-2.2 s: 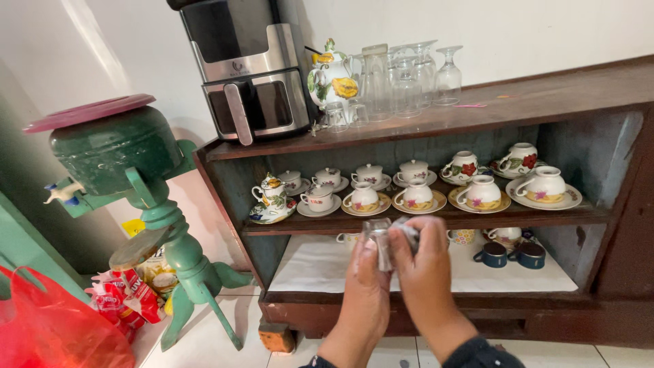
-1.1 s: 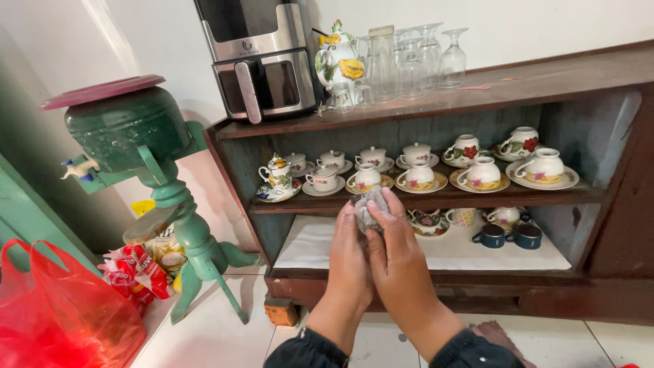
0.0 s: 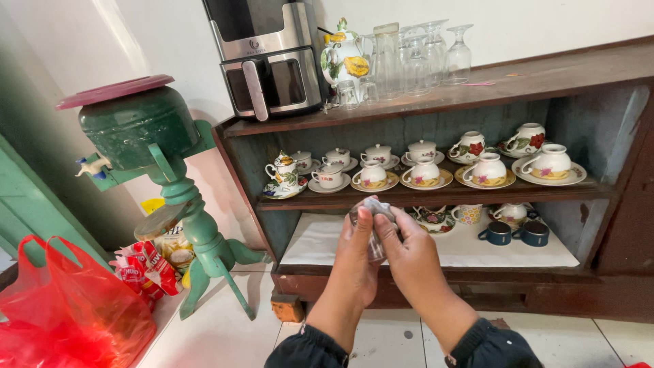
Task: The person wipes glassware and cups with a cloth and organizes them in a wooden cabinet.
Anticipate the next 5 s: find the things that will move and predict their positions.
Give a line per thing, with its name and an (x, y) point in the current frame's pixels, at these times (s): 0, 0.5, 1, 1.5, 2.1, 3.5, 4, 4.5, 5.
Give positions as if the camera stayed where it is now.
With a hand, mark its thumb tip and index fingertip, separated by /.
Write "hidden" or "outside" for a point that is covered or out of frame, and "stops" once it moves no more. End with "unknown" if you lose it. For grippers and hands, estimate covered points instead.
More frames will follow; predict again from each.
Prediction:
small clear shot glass: (370, 233) (369, 246) (352, 234) (348, 234) (356, 232) (372, 206) (367, 200) (376, 215) (376, 217)
small grey wiping cloth: (377, 212) (386, 221) (386, 229) (384, 250) (385, 244) (380, 221) (378, 215) (379, 224) (386, 225)
left hand: (355, 206)/(373, 197) (349, 217)/(374, 204) (328, 213)/(352, 215) (330, 208)/(348, 213) (337, 208)/(356, 212) (376, 199)/(369, 187) (368, 192)/(379, 190) (387, 206)/(389, 203) (383, 205)/(387, 202)
right hand: (379, 219)/(382, 207) (377, 219)/(373, 250) (391, 225)/(382, 234) (391, 247)/(377, 243) (389, 248)/(380, 237) (371, 240)/(366, 209) (374, 232)/(367, 198) (373, 248)/(374, 206) (382, 253)/(378, 220)

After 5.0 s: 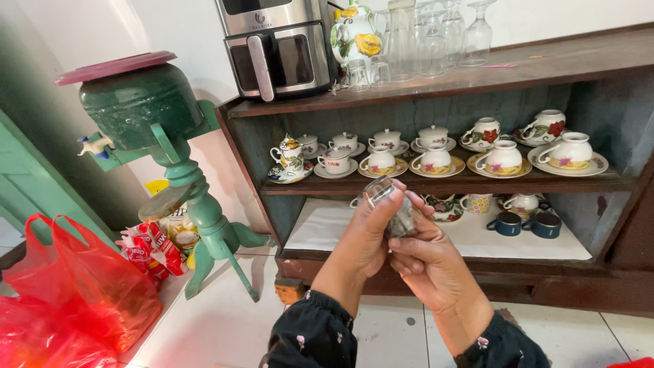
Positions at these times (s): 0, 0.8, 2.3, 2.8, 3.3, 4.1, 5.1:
small clear shot glass: (389, 206) (372, 202) (392, 247) (390, 238) (378, 233) (407, 236) (482, 242)
small grey wiping cloth: (399, 216) (430, 192) (396, 209) (395, 197) (396, 223) (424, 242) (489, 244)
left hand: (398, 194)/(401, 191) (332, 179)/(376, 182) (368, 203)/(407, 205) (356, 200)/(393, 187) (344, 201)/(386, 206) (385, 214)/(412, 221) (474, 237)/(472, 229)
right hand: (394, 245)/(390, 210) (434, 214)/(434, 189) (383, 217)/(386, 203) (408, 205)/(392, 202) (396, 235)/(400, 219) (414, 253)/(426, 226) (478, 249)/(486, 237)

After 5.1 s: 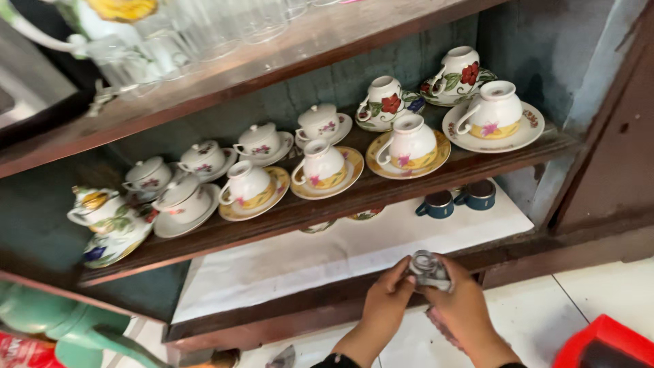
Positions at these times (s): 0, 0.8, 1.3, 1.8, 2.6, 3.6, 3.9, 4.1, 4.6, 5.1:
small clear shot glass: (424, 268) (480, 229) (490, 221) (492, 217) (509, 215) stops
small clear shot glass: (115, 63) (115, 63) (115, 63) (115, 63) (115, 63) (115, 63) (115, 63) (115, 63) (121, 58) (68, 78)
small grey wiping cloth: (434, 278) (485, 236) (494, 230) (496, 224) (480, 240) (302, 261) (170, 167) (131, 96) (150, 74) outside
left hand: (413, 279)/(408, 259) (475, 248)/(466, 223) (483, 251)/(478, 226) (485, 253)/(480, 226) (463, 259)/(461, 237) (290, 261)/(295, 251) (157, 189)/(175, 177) (102, 103)/(86, 92) (147, 63)/(107, 61) (106, 94)/(39, 59)
right hand: (420, 291)/(428, 265) (480, 240)/(491, 215) (492, 233)/(503, 208) (493, 229)/(504, 211) (476, 250)/(488, 227) (308, 293)/(294, 227) (185, 197)/(180, 151) (141, 111)/(140, 66) (166, 85)/(160, 46) (91, 5)/outside

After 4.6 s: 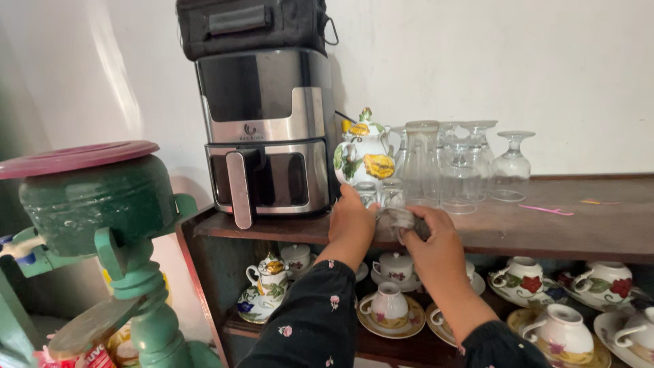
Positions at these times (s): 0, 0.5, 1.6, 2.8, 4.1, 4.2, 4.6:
small clear shot glass: (365, 197) (390, 228) outside outside outside outside outside
small grey wiping cloth: (398, 222) (431, 187) outside outside outside outside outside
left hand: (378, 204)/(354, 195) (406, 241)/(373, 210) outside outside outside outside outside
right hand: (405, 231)/(410, 210) (432, 209)/(442, 176) outside outside outside outside outside

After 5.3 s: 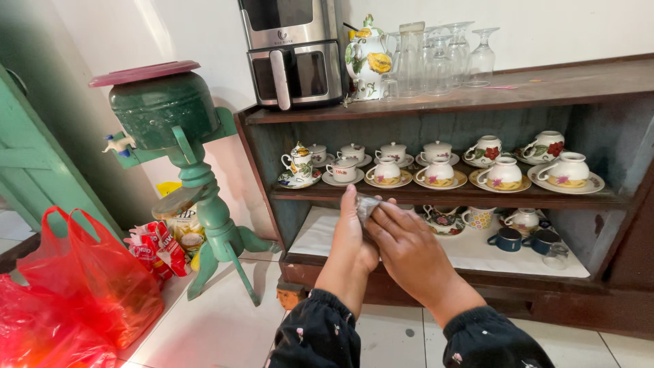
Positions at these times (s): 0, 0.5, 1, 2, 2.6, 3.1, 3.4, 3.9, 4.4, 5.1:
small clear shot glass: (366, 216) (383, 196) (390, 188) (373, 198) (384, 205) (387, 207) (385, 210) (389, 214) (401, 219) (460, 261)
small grey wiping cloth: (369, 209) (386, 219) (398, 204) (428, 185) (391, 194) (401, 238) (425, 236) (409, 208) (424, 235) (479, 265)
left hand: (349, 188)/(376, 197) (375, 175)/(386, 175) (393, 171)/(395, 173) (351, 175)/(377, 183) (366, 184)/(385, 171) (367, 183)/(399, 179) (372, 190)/(383, 190) (373, 195)/(395, 198) (381, 202)/(401, 206) (460, 252)/(459, 240)
right hand: (380, 237)/(368, 218) (384, 238)/(373, 195) (399, 221)/(388, 200) (434, 206)/(430, 176) (401, 191)/(383, 195) (419, 197)/(398, 219) (433, 215)/(429, 221) (412, 230)/(411, 215) (411, 235)/(421, 212) (461, 266)/(472, 250)

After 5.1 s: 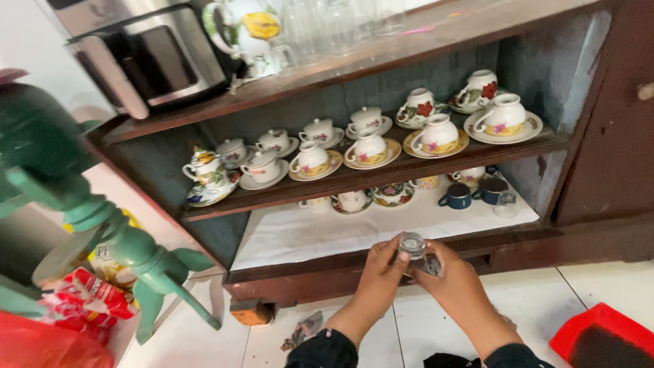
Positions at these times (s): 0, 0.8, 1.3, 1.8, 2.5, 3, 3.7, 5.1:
small clear shot glass: (412, 251) (473, 218) (476, 217) (475, 211) (481, 210) (481, 210) hidden hidden
small grey wiping cloth: (429, 265) (483, 219) (486, 214) (485, 214) (477, 214) (435, 193) (309, 119) (268, 57)
left hand: (405, 255)/(403, 235) (469, 220)/(462, 204) (471, 219)/(466, 203) (475, 218)/(467, 201) (456, 223)/(448, 204) (423, 207)/(419, 183) (299, 137)/(291, 108) (272, 78)/(251, 60)
right hand: (410, 273)/(419, 246) (472, 221)/(484, 206) (478, 215)/(488, 202) (480, 215)/(490, 206) (467, 208)/(483, 202) (423, 190)/(438, 175) (296, 120)/(309, 95) (265, 63)/(269, 43)

